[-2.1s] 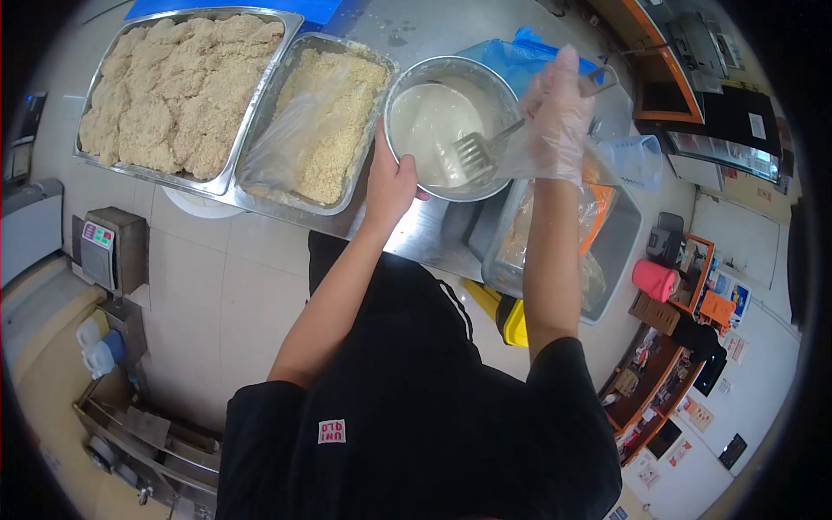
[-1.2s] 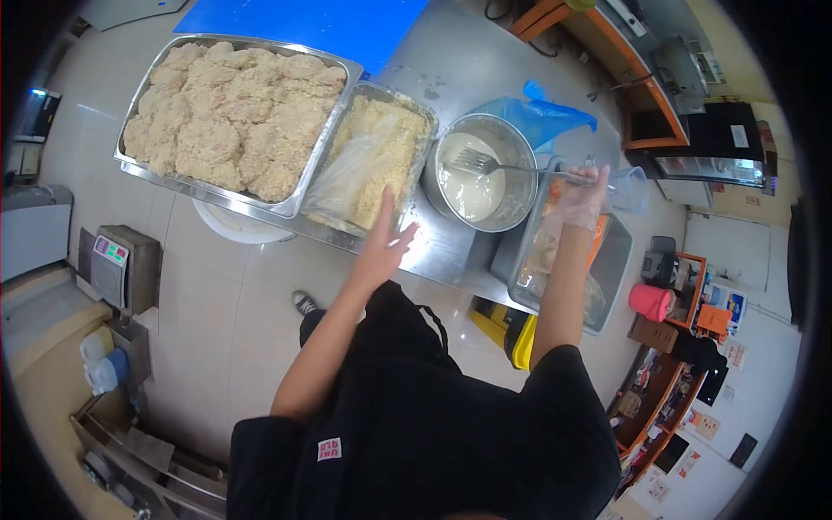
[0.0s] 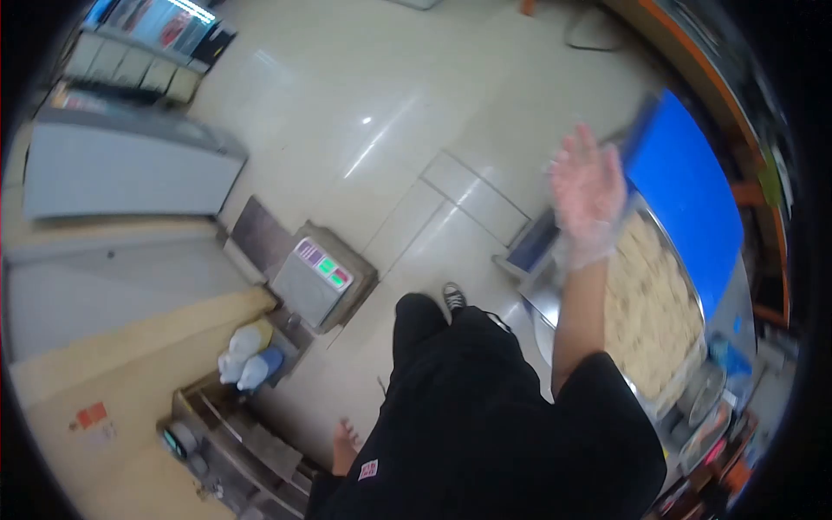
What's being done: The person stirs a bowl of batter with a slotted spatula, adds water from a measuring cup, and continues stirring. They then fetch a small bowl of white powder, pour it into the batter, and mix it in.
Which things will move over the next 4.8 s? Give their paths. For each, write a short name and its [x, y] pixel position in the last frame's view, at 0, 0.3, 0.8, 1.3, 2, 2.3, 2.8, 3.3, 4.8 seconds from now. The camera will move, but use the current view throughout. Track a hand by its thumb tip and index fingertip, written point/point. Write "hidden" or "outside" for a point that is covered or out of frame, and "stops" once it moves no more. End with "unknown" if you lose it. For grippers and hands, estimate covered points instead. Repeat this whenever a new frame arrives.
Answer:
small steel bowl of white powder: hidden hidden hidden hidden hidden hidden [602, 164] [505, 194] [687, 462]
left hand: [348, 416]/[352, 413] [265, 198]/[294, 184] [372, 81]/[365, 89] [396, 54]/[381, 59] [419, 37]/[405, 42] [420, 33]/[410, 38] [338, 61]/[337, 64] [437, 36]/[444, 35] [734, 405]/[738, 396]
right hand: [618, 152]/[582, 124] [576, 84]/[545, 65] [596, 66]/[582, 66] [612, 158]/[614, 161] [617, 196]/[617, 198] [622, 197]/[621, 198] [588, 172]/[585, 172] [490, 223]/[484, 219] [675, 479]/[680, 477]

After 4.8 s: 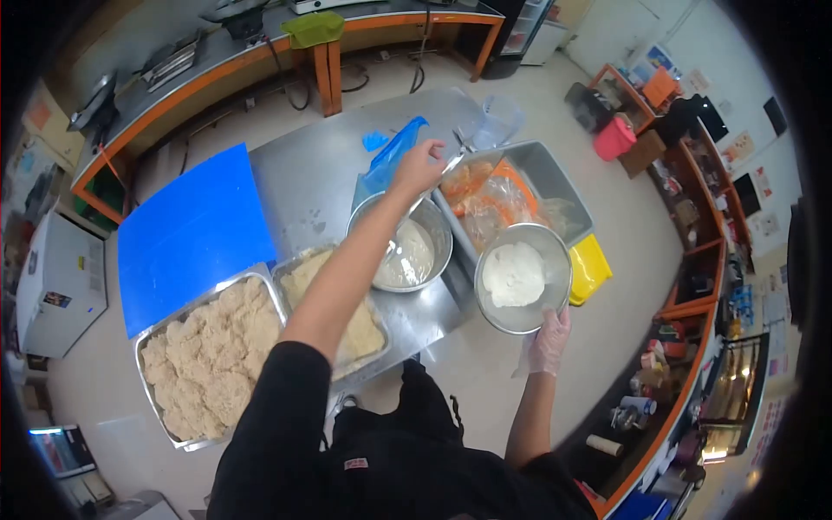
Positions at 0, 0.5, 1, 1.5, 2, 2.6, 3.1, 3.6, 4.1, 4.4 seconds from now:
slotted metal spatula: [413, 208] [395, 201] [372, 189] [368, 190] [368, 187] [367, 189] [372, 203] [370, 229] [351, 269] [360, 269]
small steel bowl of white powder: [523, 278] [483, 209] [431, 212] [425, 208] [423, 205] [429, 199] [459, 190] [447, 188] [304, 149] [310, 161]
left hand: [445, 167]/[440, 155] [427, 143]/[424, 151] [379, 137]/[378, 141] [373, 134]/[371, 140] [371, 132]/[370, 141] [371, 135]/[371, 138] [363, 167]/[366, 177] [340, 192]/[343, 195] [330, 284]/[315, 264] [329, 290]/[324, 277]
right hand: [543, 310]/[550, 291] [519, 225]/[521, 200] [474, 218]/[472, 186] [470, 213]/[455, 180] [468, 211]/[452, 180] [471, 199]/[468, 165] [489, 203]/[490, 182] [480, 197]/[478, 175] [329, 143]/[331, 134] [337, 158]/[339, 155]

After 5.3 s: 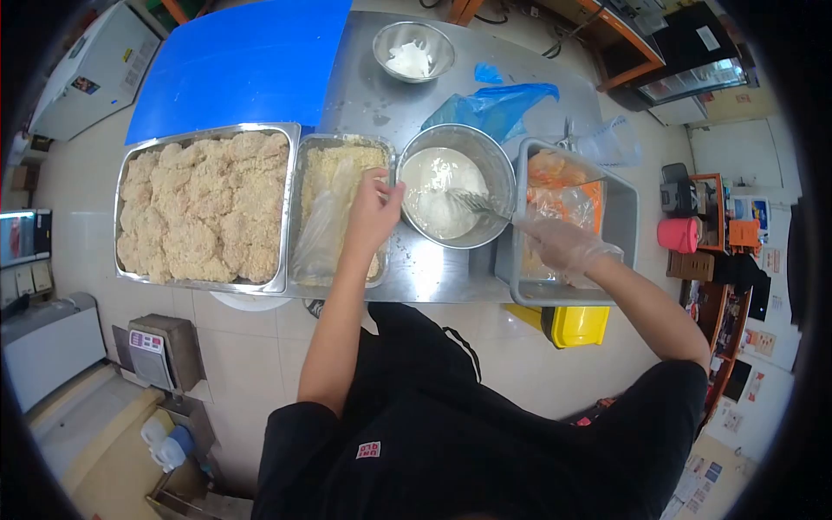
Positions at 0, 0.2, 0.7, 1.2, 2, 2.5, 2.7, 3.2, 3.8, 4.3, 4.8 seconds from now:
slotted metal spatula: [507, 218] [486, 238] [470, 198] [480, 206] [490, 197] [502, 195] [510, 187] [533, 191] [527, 198] [523, 207] [518, 212]
left hand: [398, 188]/[387, 173] [405, 189]/[396, 181] [407, 193]/[401, 189] [407, 192]/[402, 182] [418, 206]/[405, 164] [412, 211]/[402, 171] [418, 210]/[408, 172] [416, 213]/[404, 173] [422, 217]/[411, 178] [422, 217]/[413, 179] unknown
right hand: [541, 247]/[520, 220] [519, 262]/[496, 238] [510, 230]/[481, 201] [530, 239]/[518, 209] [591, 182]/[567, 181] [618, 195]/[589, 187] [626, 193]/[590, 184] [629, 186]/[591, 174] [614, 170]/[585, 173] [613, 171]/[588, 174] [623, 183]/[592, 181]

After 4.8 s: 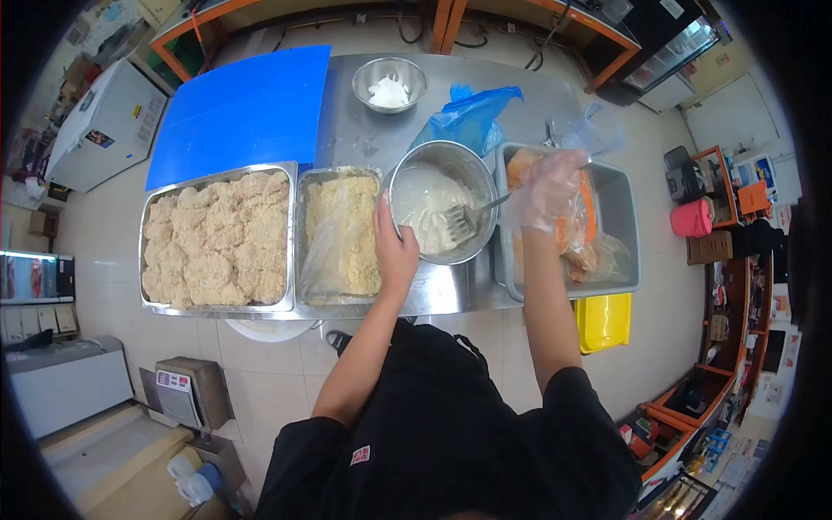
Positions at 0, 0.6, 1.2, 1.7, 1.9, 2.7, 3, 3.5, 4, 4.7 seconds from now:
slotted metal spatula: [491, 205] [501, 193] [503, 205] [501, 207] [510, 207] [483, 210] [475, 185] [477, 191] [469, 189] [477, 174]
right hand: [585, 153]/[556, 161] [601, 160]/[566, 165] [578, 158]/[544, 167] [578, 160]/[544, 169] [579, 154]/[546, 168] [561, 158]/[531, 172] [573, 162]/[542, 162] [562, 186]/[542, 184] [560, 163]/[533, 159] [577, 153]/[550, 160]

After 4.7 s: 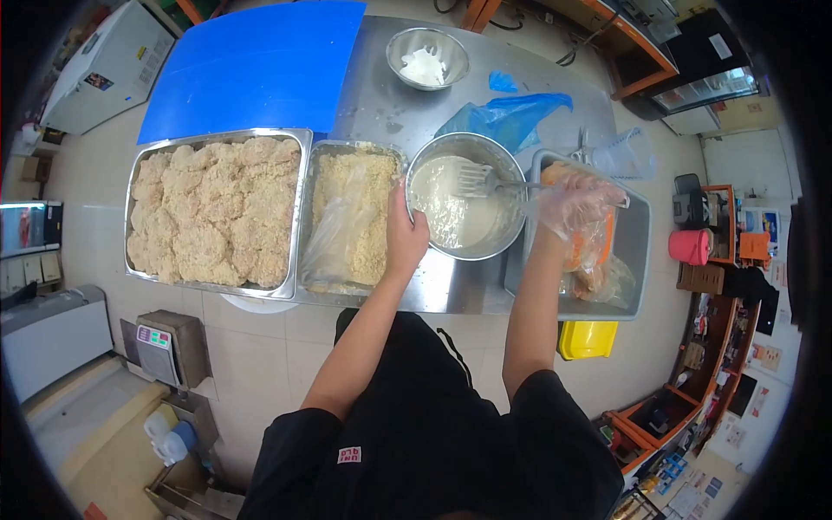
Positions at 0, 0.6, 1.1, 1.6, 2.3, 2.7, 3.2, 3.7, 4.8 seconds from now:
large steel mixing bowl: [465, 196] [460, 193] [459, 191] [464, 189] [482, 187] [488, 182] [486, 181] stops
slotted metal spatula: [516, 185] [497, 217] [516, 218] [500, 205] [549, 188] [551, 187] [550, 179] [536, 188] [546, 189]
left hand: [416, 211]/[403, 177] [415, 205]/[406, 170] [416, 205]/[404, 173] [416, 201]/[406, 171] [439, 211]/[440, 169] [445, 209]/[443, 168] [444, 209]/[439, 169] [441, 211]/[434, 172] [441, 211]/[430, 175]
right hand: [625, 192]/[595, 191] [582, 186]/[564, 184] [622, 226]/[599, 215] [606, 182]/[573, 192] [630, 201]/[601, 197] [622, 184]/[600, 181] [630, 190]/[604, 177] [633, 192]/[591, 187] [606, 196]/[589, 190]

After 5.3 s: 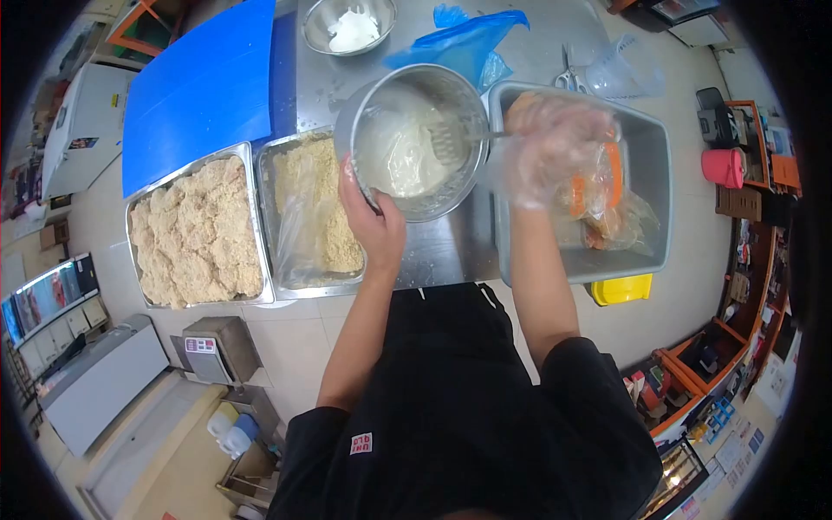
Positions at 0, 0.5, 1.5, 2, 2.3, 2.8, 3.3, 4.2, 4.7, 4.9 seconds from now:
slotted metal spatula: [491, 135] [490, 139] [490, 134] [484, 131] [484, 143] [488, 139] [481, 162] [477, 177] [478, 176] [476, 130]
right hand: [597, 119]/[562, 116] [629, 143]/[568, 134] [614, 135]/[582, 117] [625, 136]/[585, 124] [613, 127]/[572, 135] [638, 145]/[581, 145] [573, 100]/[544, 136] [605, 135]/[570, 175] [586, 133]/[554, 177] [615, 103]/[577, 154]

